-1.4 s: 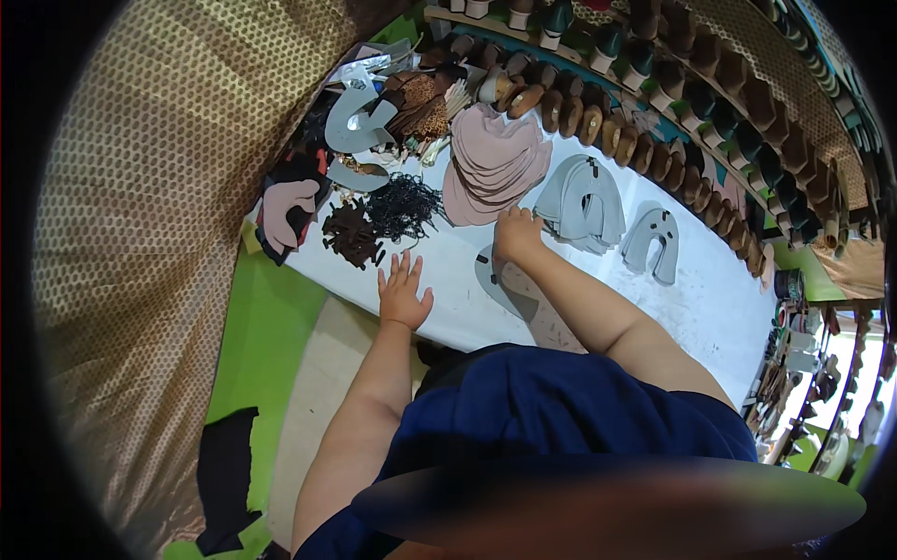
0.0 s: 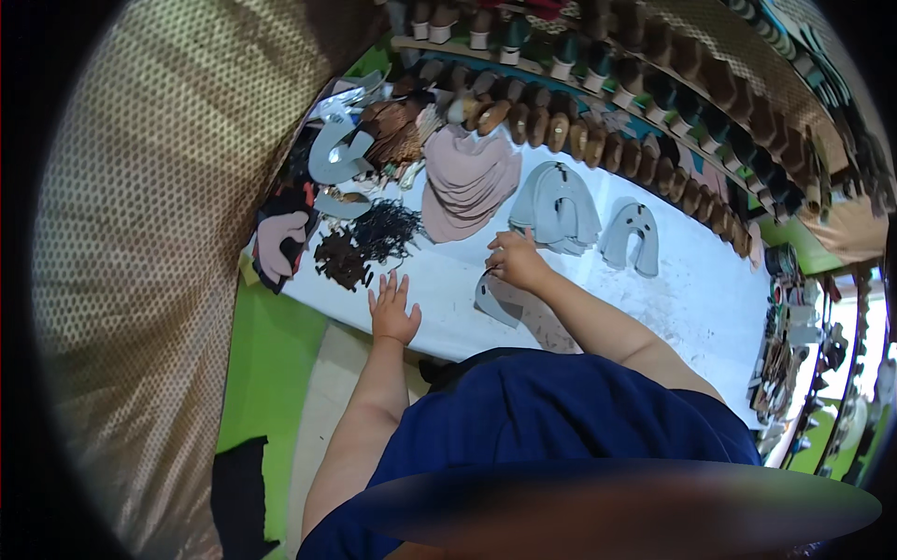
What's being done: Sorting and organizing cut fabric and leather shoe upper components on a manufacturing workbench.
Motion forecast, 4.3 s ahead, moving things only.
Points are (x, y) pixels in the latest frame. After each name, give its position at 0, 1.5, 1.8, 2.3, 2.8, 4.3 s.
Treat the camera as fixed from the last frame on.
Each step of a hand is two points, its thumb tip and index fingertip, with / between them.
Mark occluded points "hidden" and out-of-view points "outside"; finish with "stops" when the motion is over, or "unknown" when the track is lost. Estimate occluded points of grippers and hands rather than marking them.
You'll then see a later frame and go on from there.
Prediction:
grey U-shaped shoe upper piece: (489, 293) (640, 220) stops
grey U-shaped shoe upper piece: (561, 183) (561, 183) (561, 183) (561, 183) (561, 183) (475, 297)
right hand: (498, 275)/(495, 270) (636, 211)/(647, 198) (605, 225)/(624, 205) (603, 226)/(621, 207) (556, 197)/(559, 170) (477, 286)/(481, 268)

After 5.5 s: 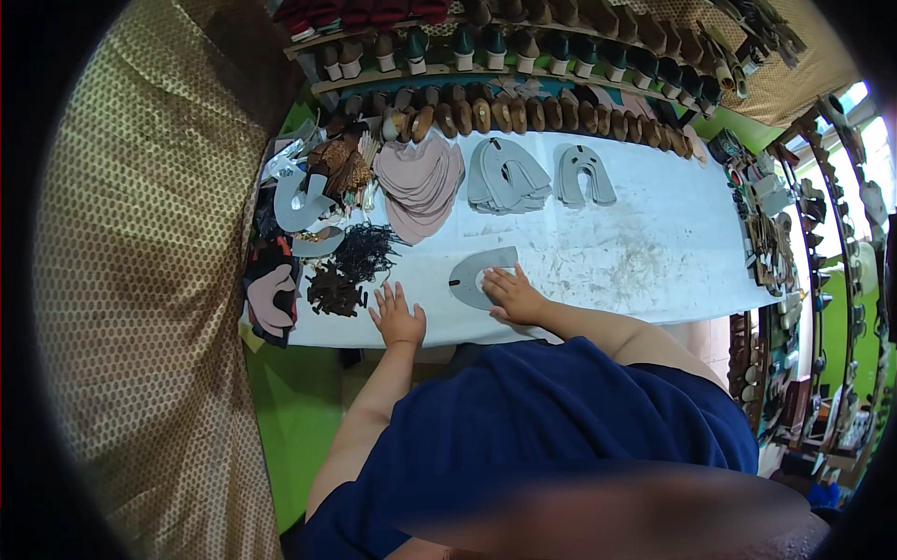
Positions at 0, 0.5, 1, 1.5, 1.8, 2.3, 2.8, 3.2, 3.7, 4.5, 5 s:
small dark brown strip: hidden hidden hidden hidden hidden (438, 292) (479, 272) (473, 270) (471, 273) (476, 268) (476, 268)
left hand: (416, 308)/(396, 284) (415, 308)/(396, 284) (419, 307)/(400, 284) (365, 313)/(356, 303) (358, 306)/(355, 305) (429, 303)/(427, 302) (463, 321)/(445, 285) (465, 327)/(445, 287) unknown

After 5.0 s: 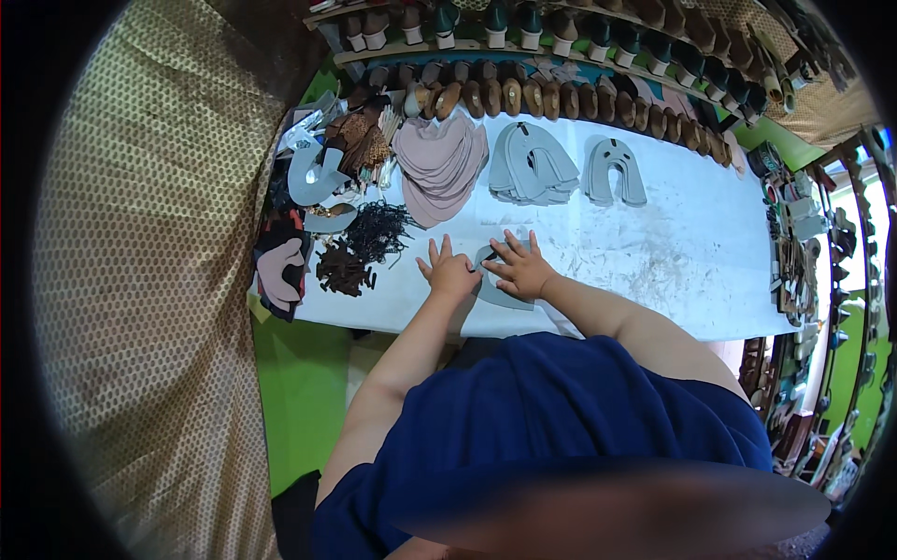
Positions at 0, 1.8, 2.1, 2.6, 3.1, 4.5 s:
left hand: (482, 277)/(469, 272) (474, 272)/(474, 271) (476, 269)/(473, 272) (473, 266)/(472, 266) (472, 272)/(473, 271) (456, 266)/(461, 255)

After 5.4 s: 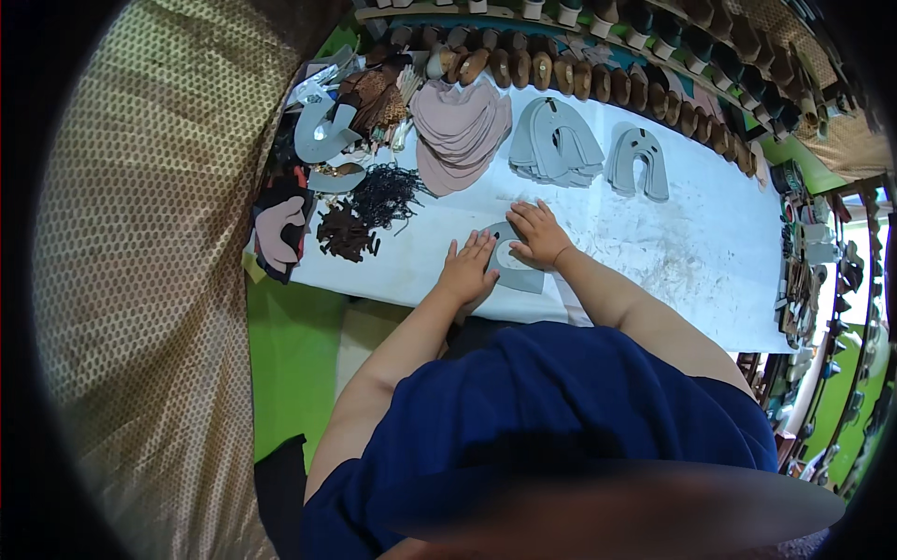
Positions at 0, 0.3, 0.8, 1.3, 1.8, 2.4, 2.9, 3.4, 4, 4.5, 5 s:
small dark brown strip: hidden hidden hidden (410, 254) (480, 280) (492, 260) (494, 259) (493, 263) (493, 263) hidden hidden
left hand: (493, 272)/(490, 240) (416, 265)/(411, 254) (377, 252)/(371, 245) (405, 260)/(403, 257) (474, 286)/(474, 278) (465, 289)/(463, 252) (462, 288)/(464, 256) (465, 284)/(460, 248) (478, 263)/(468, 240) (486, 262)/(479, 256) (482, 269)/(486, 267)
right hand: (511, 247)/(508, 214) (514, 243)/(512, 211) (515, 240)/(513, 208) (504, 239)/(506, 205) (486, 286)/(483, 278) (496, 271)/(492, 266) (498, 268)/(496, 266) (497, 286)/(496, 268) (495, 285)/(493, 264) (495, 281)/(493, 263) (499, 282)/(501, 270)

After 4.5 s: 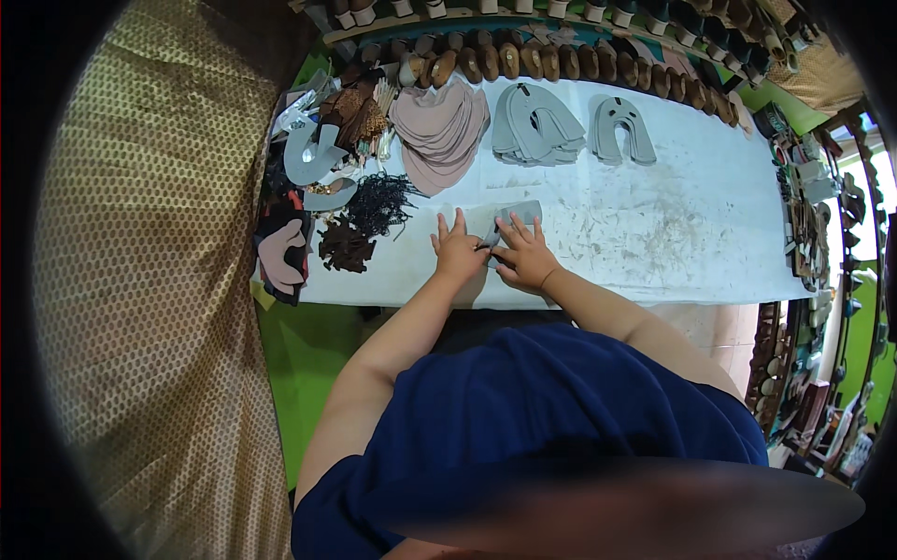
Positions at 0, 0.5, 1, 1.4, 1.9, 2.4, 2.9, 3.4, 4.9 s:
left hand: (487, 253)/(480, 249) (484, 260)/(489, 258) (486, 254)/(484, 251) (484, 248)/(485, 245) (480, 242)/(480, 240) (497, 244)/(493, 233) (484, 224)/(476, 214) (485, 234)/(470, 234) (493, 252)/(495, 248)
right hand: (499, 270)/(495, 252) (504, 270)/(504, 258) (501, 273)/(506, 262) (505, 272)/(498, 242) (501, 269)/(500, 229) (509, 250)/(518, 213) (509, 248)/(519, 210) (509, 248)/(517, 212) (518, 244)/(517, 239)

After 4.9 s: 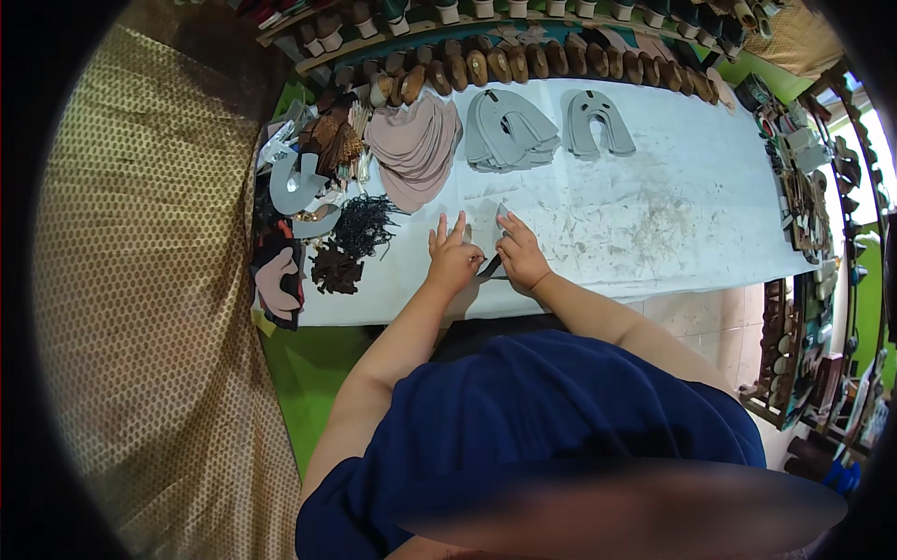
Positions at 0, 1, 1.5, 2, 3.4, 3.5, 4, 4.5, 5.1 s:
grey U-shaped shoe upper piece: (491, 262) (493, 254) (476, 241) (470, 248) (465, 241) stops
left hand: (479, 261)/(481, 257) (485, 267)/(481, 251) (469, 243)/(460, 234) (460, 245)/(453, 247) (474, 258)/(465, 223) (445, 264)/(428, 232) (396, 295)/(348, 290) (398, 295)/(354, 284) (402, 307)/(351, 287)
right hand: (502, 251)/(501, 247) (503, 250)/(499, 224) (506, 227)/(513, 204) (521, 216)/(523, 215) (509, 224)/(520, 200) (510, 224)/(521, 200) (498, 240)/(498, 205) (481, 281)/(484, 243) (491, 283)/(477, 245)

